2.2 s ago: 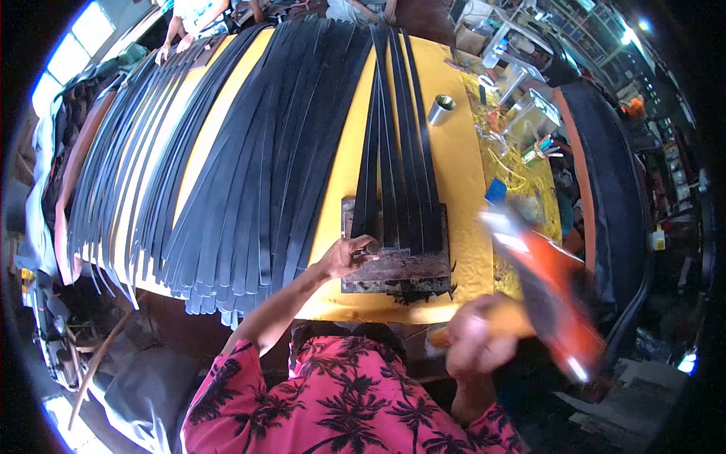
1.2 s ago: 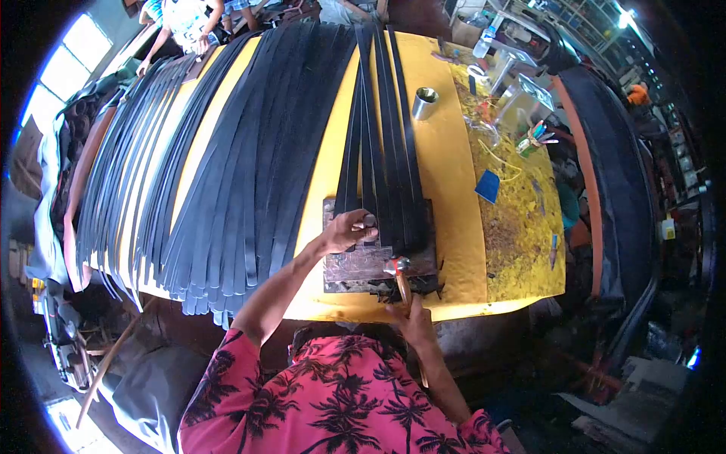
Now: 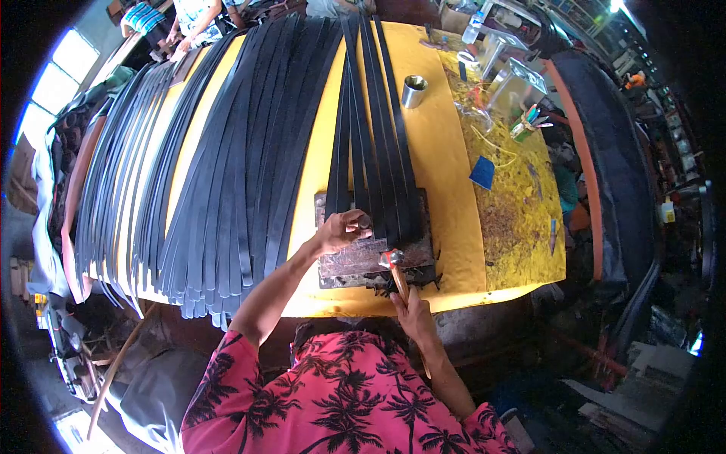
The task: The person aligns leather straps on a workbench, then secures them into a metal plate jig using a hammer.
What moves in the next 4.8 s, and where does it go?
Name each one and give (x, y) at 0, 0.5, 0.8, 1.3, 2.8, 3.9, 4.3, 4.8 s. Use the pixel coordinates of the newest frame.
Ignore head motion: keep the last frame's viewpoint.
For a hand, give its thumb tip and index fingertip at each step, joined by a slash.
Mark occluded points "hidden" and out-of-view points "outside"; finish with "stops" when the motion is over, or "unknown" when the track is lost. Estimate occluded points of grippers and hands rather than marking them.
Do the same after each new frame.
orange ball-peen hammer: (398, 278) (521, 288) (399, 252) (418, 269) (411, 276) (479, 303) (408, 259) (417, 253)
metal strap-end punch: (364, 222) (363, 230) (359, 232) (363, 264) (364, 231) (363, 243) (360, 261) (365, 229)
black leather strap: (356, 127) (356, 127) (356, 127) (360, 153) (357, 134) (357, 134) (357, 134) (362, 128)
left hand: (369, 233)/(367, 227) (367, 240)/(365, 229) (367, 244)/(364, 234) (373, 277)/(367, 269) (370, 242)/(366, 232) (363, 253)/(365, 240) (366, 272)/(366, 262) (377, 236)/(372, 237)
right hand: (393, 296)/(407, 296) (421, 292)/(425, 279) (386, 261)/(405, 261) (399, 289)/(421, 284) (394, 296)/(413, 291) (411, 311)/(418, 288) (399, 278)/(413, 277) (414, 268)/(423, 270)

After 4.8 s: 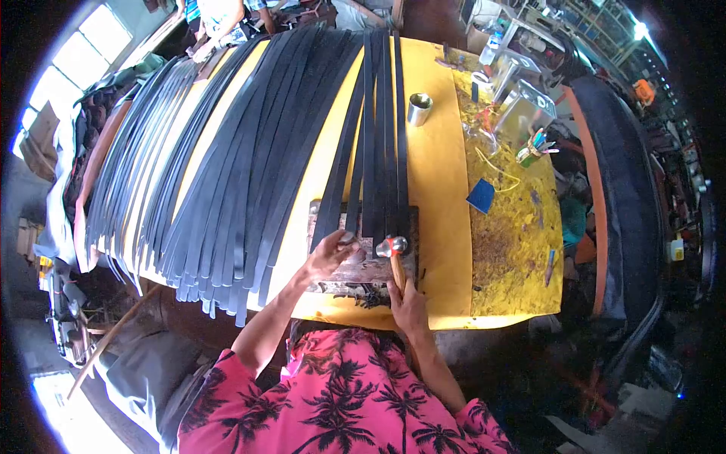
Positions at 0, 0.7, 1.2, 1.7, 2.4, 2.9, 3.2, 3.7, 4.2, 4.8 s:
orange ball-peen hammer: (397, 268) (424, 290) (429, 294) (435, 296) (430, 289) (422, 276) (424, 275) (422, 234) (426, 237) (423, 278)
metal strap-end punch: (348, 239) (376, 221) (371, 221) (358, 222) (347, 238) (339, 249) (345, 253) (346, 248) (348, 239) (360, 233)
left hand: (358, 247)/(355, 247) (380, 228)/(374, 224) (377, 230)/(370, 224) (374, 234)/(354, 223) (368, 256)/(350, 245) (344, 236)/(346, 243) (347, 244)/(350, 244) (346, 239)/(351, 241) (350, 232)/(353, 233) (368, 242)/(366, 238)
right hand: (391, 283)/(402, 286) (414, 306)/(424, 306) (418, 308)/(425, 314) (423, 310)/(431, 315) (421, 303)/(429, 308) (413, 291)/(425, 294) (409, 290)/(427, 290) (396, 258)/(431, 243) (402, 258)/(434, 247) (406, 293)/(422, 298)

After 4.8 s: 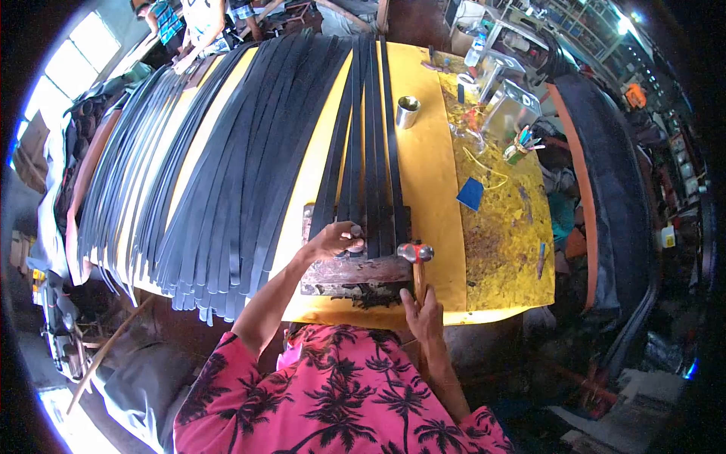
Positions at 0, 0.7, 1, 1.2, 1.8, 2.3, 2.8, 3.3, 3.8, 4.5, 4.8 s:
orange ball-peen hammer: (419, 275) (398, 290) (398, 291) (398, 291) (398, 293) (395, 288) (512, 306) (394, 267) (404, 288) stops
metal strap-end punch: (355, 234) (356, 240) (355, 239) (355, 238) (356, 239) (356, 242) (355, 252) (361, 261) (367, 236) (374, 240) (375, 241)
left hand: (363, 242)/(360, 238) (361, 251)/(359, 245) (362, 250)/(360, 245) (362, 251)/(360, 245) (362, 251)/(359, 246) (361, 253)/(360, 247) (353, 261)/(359, 248) (363, 272)/(363, 266) (374, 245)/(371, 241) (381, 252)/(379, 246) (380, 252)/(378, 247)
right hand: (404, 289)/(419, 294) (385, 307)/(403, 308) (384, 309)/(403, 308) (385, 309)/(404, 308) (386, 311)/(404, 308) (385, 305)/(400, 309) (409, 299)/(415, 295) (366, 291)/(392, 285) (388, 309)/(408, 304) (397, 309)/(414, 303) (397, 308)/(415, 303)

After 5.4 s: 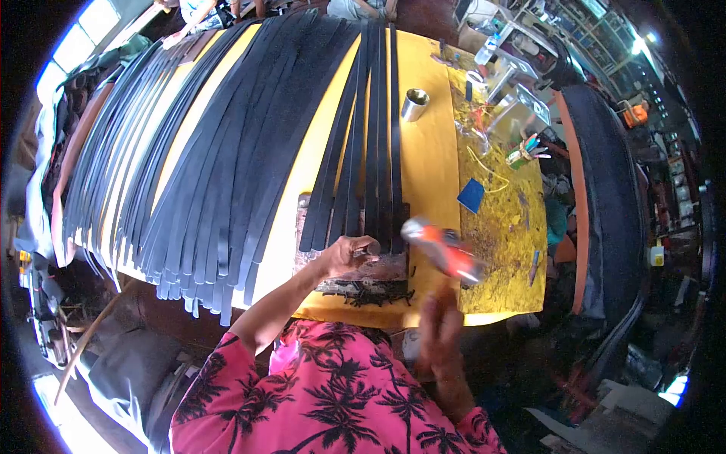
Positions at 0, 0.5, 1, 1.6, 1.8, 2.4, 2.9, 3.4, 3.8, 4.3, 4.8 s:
orange ball-peen hammer: (442, 272) (412, 280) (415, 288) (418, 288) (418, 288) (419, 283) (401, 271) (424, 293) (418, 300) stops
metal strap-end punch: (372, 250) (369, 256) (380, 241) (388, 236) (388, 236) (388, 246) (380, 245) (393, 272) (401, 236) stops
left hand: (375, 259)/(376, 248) (374, 273)/(377, 261) (387, 254)/(384, 248) (394, 246)/(390, 242) (394, 246)/(389, 242) (391, 257)/(393, 243) (385, 261)/(389, 243) (402, 281)/(402, 275) (406, 246)/(403, 243) stops
right hand: (426, 304)/(430, 304) (395, 301)/(407, 300) (397, 306)/(413, 305) (403, 306)/(416, 308) (403, 306)/(417, 304) (412, 301)/(422, 304) (400, 290)/(412, 294) (399, 315)/(420, 308) (402, 321)/(416, 318) stops

